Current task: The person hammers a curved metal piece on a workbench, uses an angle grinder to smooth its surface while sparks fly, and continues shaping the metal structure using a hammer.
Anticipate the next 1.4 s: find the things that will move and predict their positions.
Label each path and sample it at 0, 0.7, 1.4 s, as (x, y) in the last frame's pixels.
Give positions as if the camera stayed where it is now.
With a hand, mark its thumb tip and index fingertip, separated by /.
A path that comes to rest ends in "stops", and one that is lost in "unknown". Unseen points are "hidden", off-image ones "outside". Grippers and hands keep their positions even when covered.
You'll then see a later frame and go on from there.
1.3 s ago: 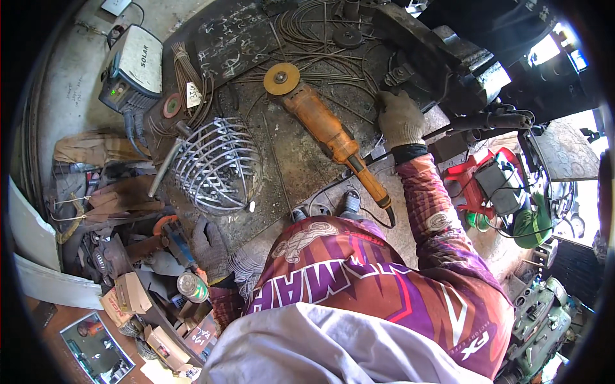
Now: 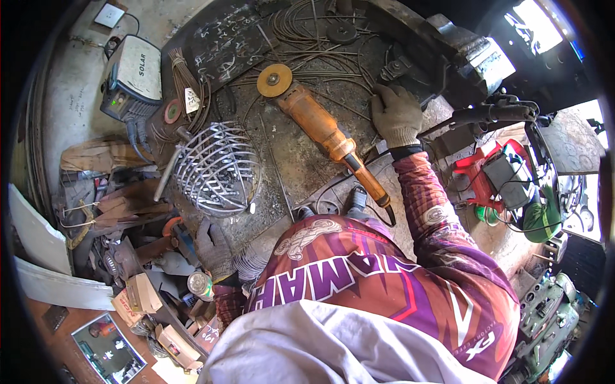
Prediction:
right hand: (380, 96)/(381, 86) (411, 89)/(408, 79) (409, 140)/(414, 130)

